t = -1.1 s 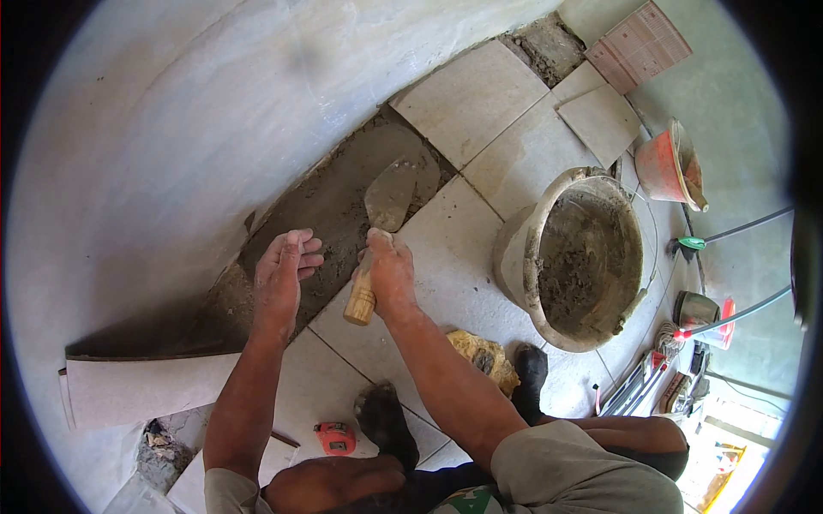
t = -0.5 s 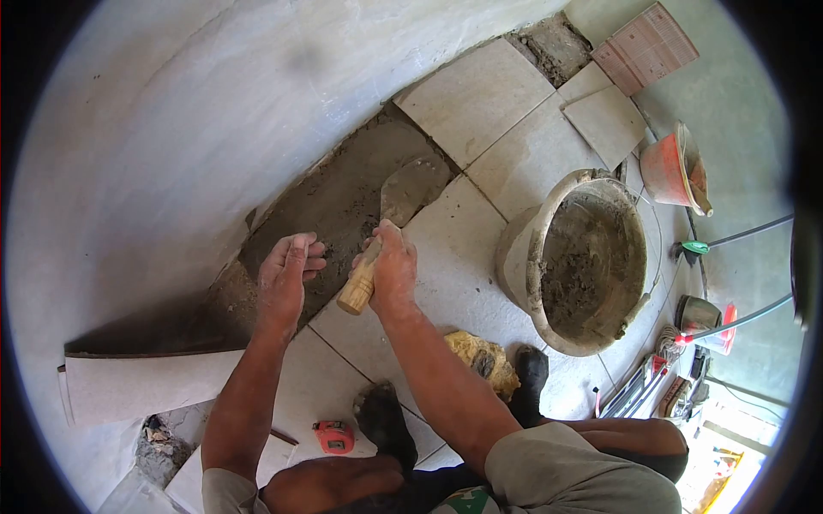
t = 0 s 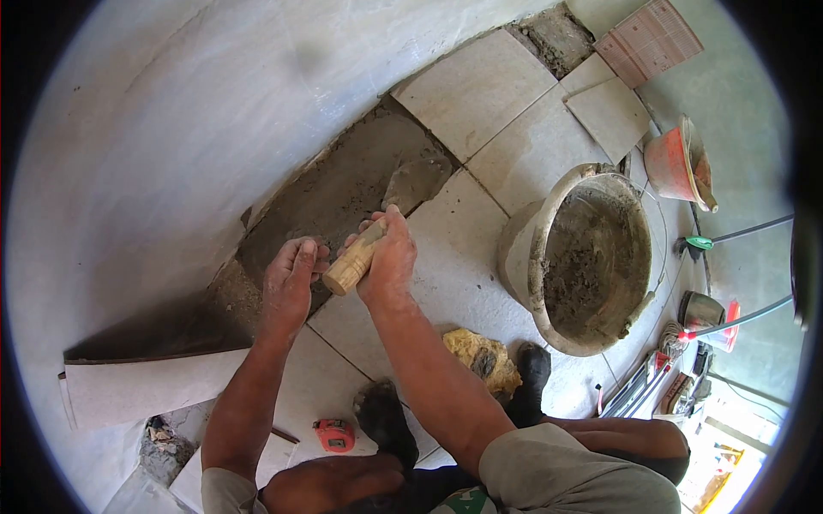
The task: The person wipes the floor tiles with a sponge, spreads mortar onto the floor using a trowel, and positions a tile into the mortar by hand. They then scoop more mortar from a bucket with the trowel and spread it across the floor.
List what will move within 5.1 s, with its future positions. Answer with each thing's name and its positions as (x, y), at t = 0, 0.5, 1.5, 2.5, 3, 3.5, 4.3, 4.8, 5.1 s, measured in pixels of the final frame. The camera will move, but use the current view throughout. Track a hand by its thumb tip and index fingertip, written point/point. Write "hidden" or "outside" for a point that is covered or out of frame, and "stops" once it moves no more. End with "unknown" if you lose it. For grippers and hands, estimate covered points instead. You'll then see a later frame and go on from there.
metal trowel with wooden handle: (404, 198) (398, 199) (404, 193) (362, 159) (347, 162) (370, 175) (424, 162) (394, 195) (355, 234)
left hand: (310, 240)/(318, 243) (310, 239)/(320, 244) (305, 246)/(312, 248) (273, 243)/(278, 243) (284, 245)/(287, 245) (291, 249)/(294, 247) (294, 249)/(297, 248) (299, 248)/(300, 245) (301, 250)/(303, 244)
right hand: (392, 210)/(376, 216) (373, 221)/(368, 228) (381, 203)/(369, 211) (313, 170)/(325, 174) (322, 180)/(328, 189) (365, 214)/(380, 214) (431, 184)/(446, 184) (404, 217)/(411, 226) (368, 257)/(384, 249)

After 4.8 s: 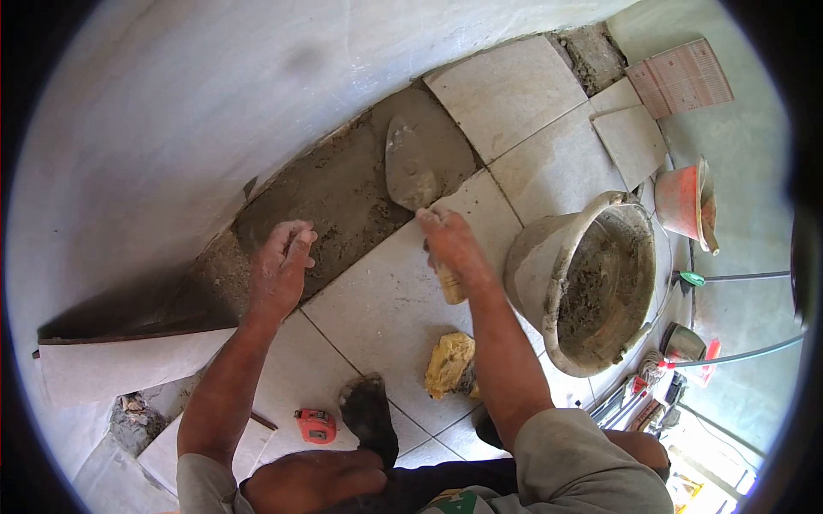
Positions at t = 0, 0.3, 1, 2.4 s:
metal trowel with wooden handle: (414, 186) (366, 222) (452, 162) (332, 256)
right hand: (422, 212)/(425, 221) (378, 249)/(394, 241) (459, 189)/(463, 196) (344, 287)/(360, 281)

